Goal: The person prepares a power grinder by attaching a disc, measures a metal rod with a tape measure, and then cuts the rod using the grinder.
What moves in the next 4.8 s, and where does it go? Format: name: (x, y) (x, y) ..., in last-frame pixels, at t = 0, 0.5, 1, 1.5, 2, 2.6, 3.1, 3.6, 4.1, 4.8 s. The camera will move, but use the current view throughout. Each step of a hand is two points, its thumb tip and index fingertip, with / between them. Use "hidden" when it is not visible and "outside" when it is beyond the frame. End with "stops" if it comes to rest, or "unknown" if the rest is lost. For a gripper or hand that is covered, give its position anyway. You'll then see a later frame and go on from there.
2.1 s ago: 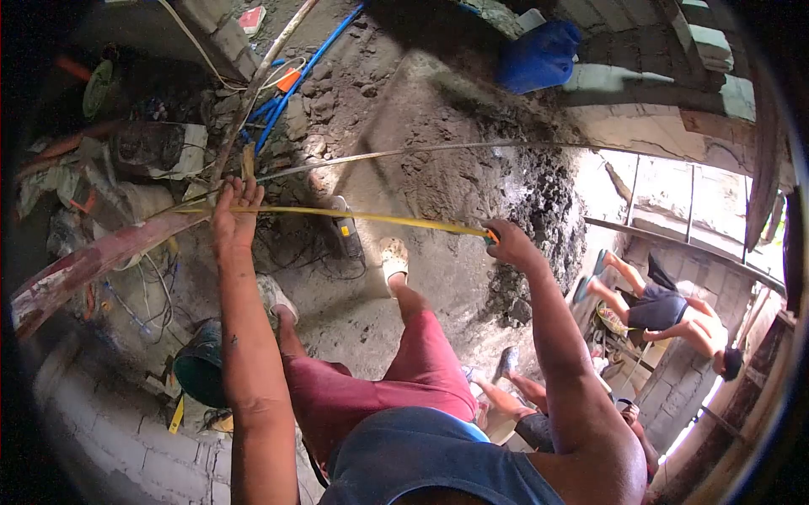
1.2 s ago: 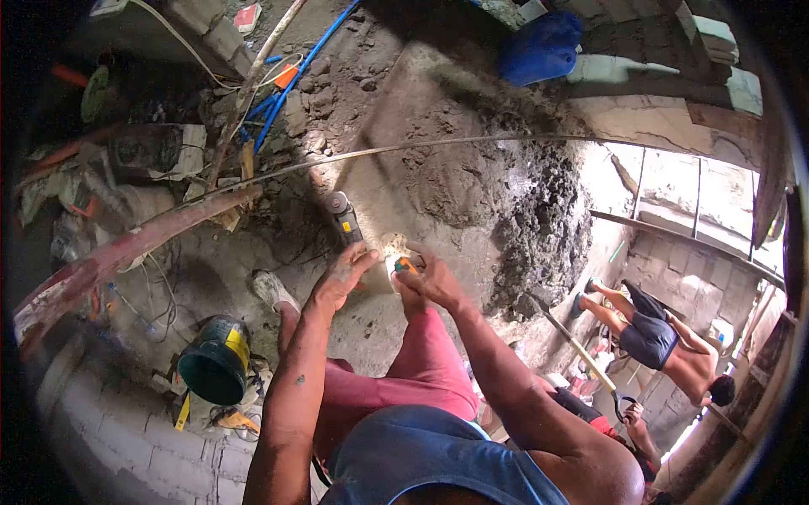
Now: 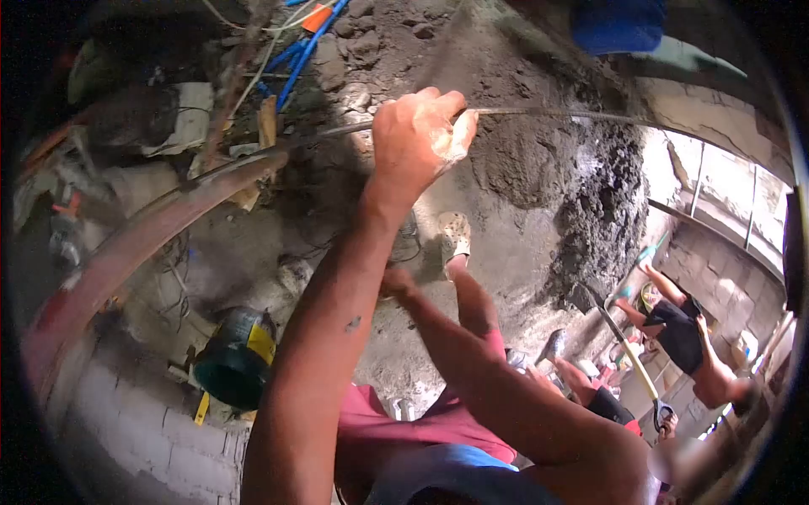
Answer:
long metal rebar rod: (478, 111) (490, 110) (500, 109) (494, 114) (491, 109) (471, 111) (479, 110) (478, 110) stops
left hand: (475, 116)/(458, 111) (480, 115)/(467, 110) (473, 110)/(468, 106) (458, 114)/(440, 110) (477, 111)/(465, 104) (465, 119)/(454, 104) (464, 123)/(464, 75) (458, 121)/(452, 94) (457, 123)/(456, 100) (413, 198)/(387, 194)
right hand: (367, 267)/(368, 277) (365, 265)/(368, 269) (535, 199)/(537, 208) (545, 184)/(548, 191) (552, 183)/(539, 170) (500, 140)/(486, 105) (540, 135)/(541, 113) (470, 170)/(483, 108) (463, 248)/(476, 254) (512, 331)/(512, 309)

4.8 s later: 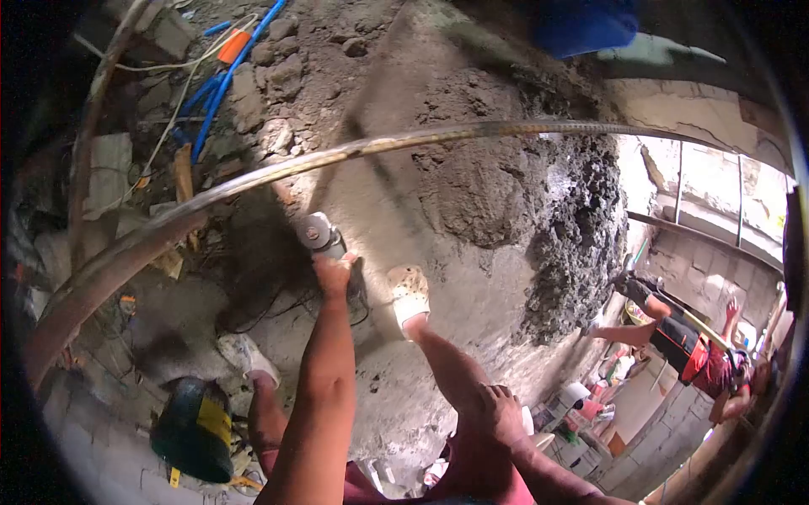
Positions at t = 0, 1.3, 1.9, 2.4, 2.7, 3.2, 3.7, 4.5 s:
grey corded angle grinder: (329, 246) outside (493, 480) (500, 501) outside hidden hidden hidden
left hand: (353, 253)/(323, 251) outside outside outside outside outside unknown
right hand: (482, 410)/(481, 384) (509, 451)/(455, 442) (503, 421)/(462, 409) (506, 448)/(458, 437) (516, 483)/(430, 479) outside unknown

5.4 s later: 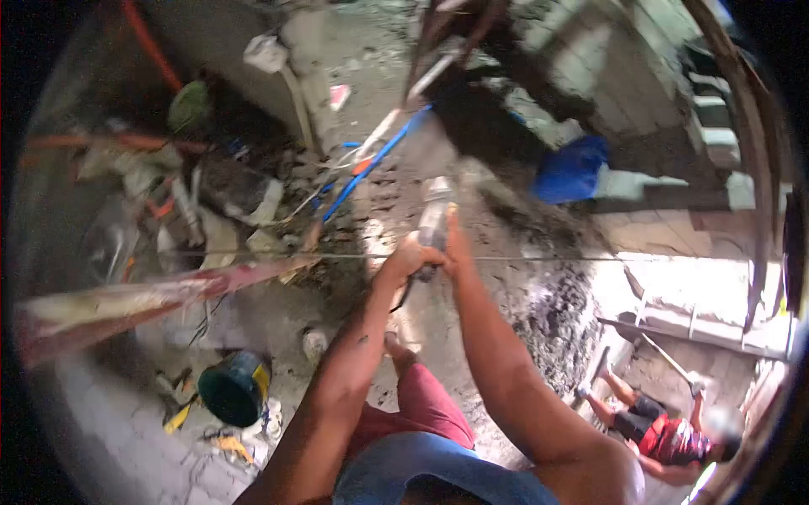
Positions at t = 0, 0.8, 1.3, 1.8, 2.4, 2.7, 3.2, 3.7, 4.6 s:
grey corded angle grinder: (432, 225) (378, 321) (296, 357) (299, 334) (305, 318) (294, 323) (300, 330) stops
left hand: (444, 260)/(443, 254) (369, 383)/(345, 335) (291, 393)/(286, 380) (299, 343)/(292, 342) (306, 326)/(288, 324) (303, 339)/(288, 335) (289, 383)/(289, 353) (268, 160)/(268, 155) (276, 55)/(273, 49)
right hand: (455, 207)/(437, 215) (367, 340)/(357, 337) (355, 351)/(358, 347) (332, 307)/(333, 301) (355, 322)/(358, 320) (357, 343)/(363, 334) (327, 374)/(346, 361) (353, 217)/(365, 202) (304, 56)/(311, 54)

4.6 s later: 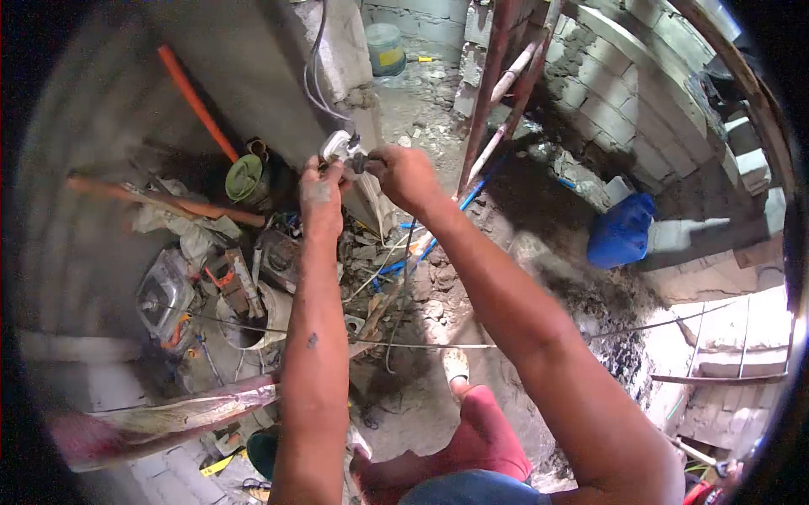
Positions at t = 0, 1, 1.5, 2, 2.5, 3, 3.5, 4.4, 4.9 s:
grey corded angle grinder: (356, 402) (356, 402) (356, 402) (356, 402) (348, 394) (382, 476) (443, 469) (506, 423) (496, 406)
white extension socket: (339, 149) (343, 153) (321, 169) stops
left hand: (339, 161)/(334, 153) (342, 167)/(341, 155) (393, 415)/(393, 381) (340, 434)/(346, 437) (360, 399)/(354, 397) (374, 504)/(384, 491) (432, 503)/(435, 496) (496, 448)/(495, 444) (478, 435)/(477, 411)
right hand: (368, 166)/(374, 162) (364, 170)/(373, 169) (436, 247)/(440, 221) (452, 471)/(451, 455) (441, 476)/(447, 459) (389, 484)/(378, 478) (469, 472)/(445, 455) (523, 427)/(506, 412) (487, 400)/(481, 404)

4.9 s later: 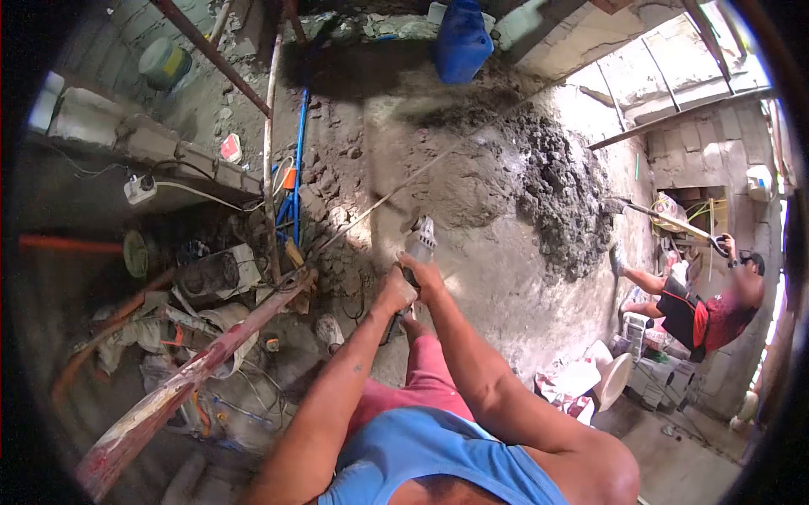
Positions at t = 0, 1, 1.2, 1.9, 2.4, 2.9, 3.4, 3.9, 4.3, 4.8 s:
grey corded angle grinder: (416, 254) (411, 226) (408, 226) (405, 222) (423, 234) (418, 236) (411, 232) (406, 227) stops
long metal rebar rod: (386, 197) (359, 217) (354, 221) (357, 220) (373, 212) (394, 210) stops
left hand: (418, 291)/(402, 270) (247, 395)/(226, 367) (240, 391)/(224, 363) (243, 392)/(222, 364) (309, 280)/(301, 269) (345, 238)/(339, 238) stops
right hand: (402, 254)/(404, 262) (403, 237)/(417, 227) (402, 237)/(417, 228) (401, 234)/(417, 226) (412, 242)/(426, 231) (409, 247)/(427, 231) (403, 243)/(421, 226) (399, 241)/(419, 223) stops

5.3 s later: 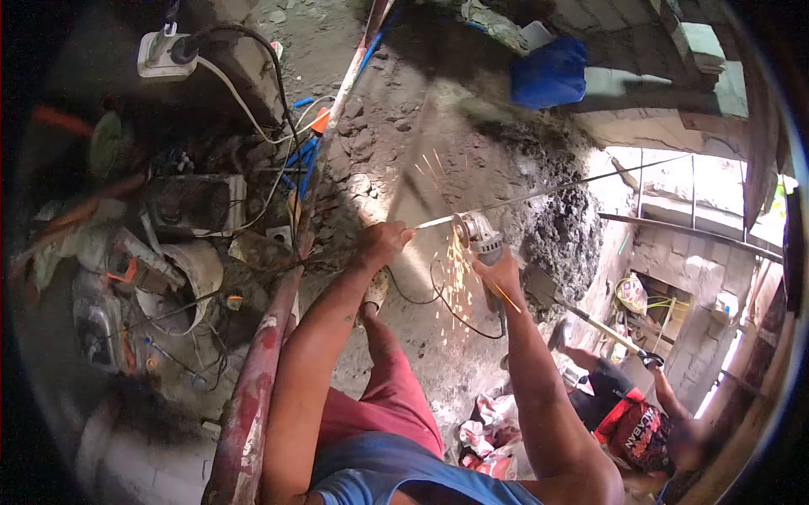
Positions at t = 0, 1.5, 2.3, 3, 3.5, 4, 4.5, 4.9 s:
grey corded angle grinder: (488, 250) (488, 251) (491, 247) (487, 243) (489, 244) (491, 250) (501, 260) (492, 251)
right hand: (476, 262)/(496, 248) (474, 262)/(492, 246) (476, 259)/(494, 242) (470, 258)/(483, 244) (475, 258)/(495, 243) (476, 264)/(496, 249) (488, 274)/(502, 263) (480, 266)/(502, 252)

